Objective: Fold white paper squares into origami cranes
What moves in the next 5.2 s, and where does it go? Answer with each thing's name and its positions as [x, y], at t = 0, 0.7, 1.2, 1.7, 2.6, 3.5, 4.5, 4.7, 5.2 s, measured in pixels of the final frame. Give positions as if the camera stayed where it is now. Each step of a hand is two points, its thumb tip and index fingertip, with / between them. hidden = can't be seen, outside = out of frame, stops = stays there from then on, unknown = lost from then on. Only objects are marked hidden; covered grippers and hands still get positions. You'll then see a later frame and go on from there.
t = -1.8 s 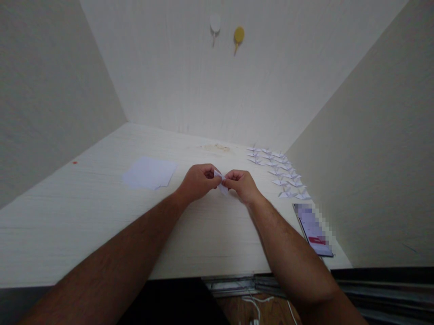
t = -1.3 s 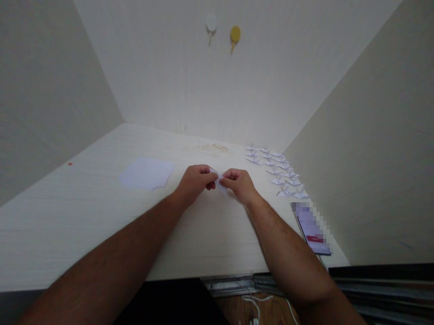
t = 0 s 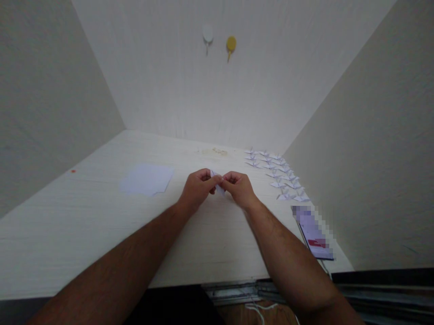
left hand: [221, 177]/[216, 183] [222, 180]/[215, 186] [211, 168]/[215, 169] [218, 178]/[217, 175] [218, 182]/[218, 183] [219, 181]/[219, 184] [221, 179]/[219, 182] [221, 178]/[219, 180] [218, 175]/[216, 175]
right hand: [217, 181]/[222, 184] [218, 181]/[222, 186] [222, 176]/[222, 179] [220, 180]/[218, 174] [221, 180]/[222, 183] [219, 183]/[214, 186] [219, 185]/[214, 185] [219, 186]/[214, 184] [220, 177]/[222, 176]

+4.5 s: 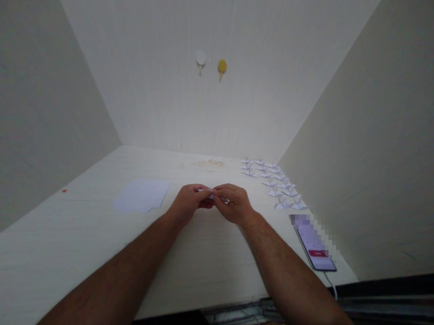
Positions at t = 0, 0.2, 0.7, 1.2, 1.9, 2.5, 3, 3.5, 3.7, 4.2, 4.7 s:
right hand: [215, 198]/[210, 198] [215, 198]/[209, 197] [216, 190]/[218, 188] [215, 192]/[218, 192] [215, 191]/[217, 193] [216, 191]/[219, 190] [215, 192]/[218, 192] [217, 192]/[218, 193] [220, 189]/[221, 191] [217, 193]/[219, 196] [216, 195]/[218, 199]

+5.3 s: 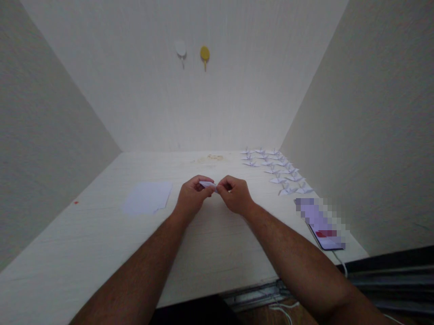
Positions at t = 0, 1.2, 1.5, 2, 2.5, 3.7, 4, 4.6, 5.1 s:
right hand: [219, 186]/[221, 191] [217, 185]/[220, 181] [217, 189]/[220, 182] [220, 189]/[219, 188] [220, 189]/[219, 187] [217, 185]/[223, 183] [219, 185]/[223, 184] [214, 188]/[219, 186] [217, 186]/[221, 187]

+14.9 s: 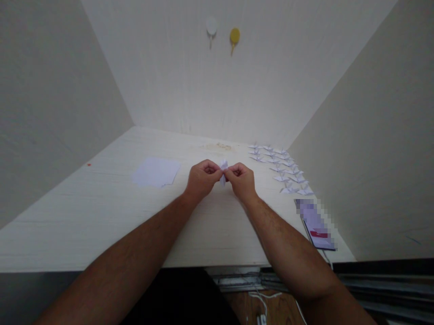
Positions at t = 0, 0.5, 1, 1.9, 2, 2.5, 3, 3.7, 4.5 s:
partly folded white paper crane: [224, 171] [223, 173] [224, 173] [223, 169] [223, 171] [222, 177] [224, 179] [224, 178] [223, 182]

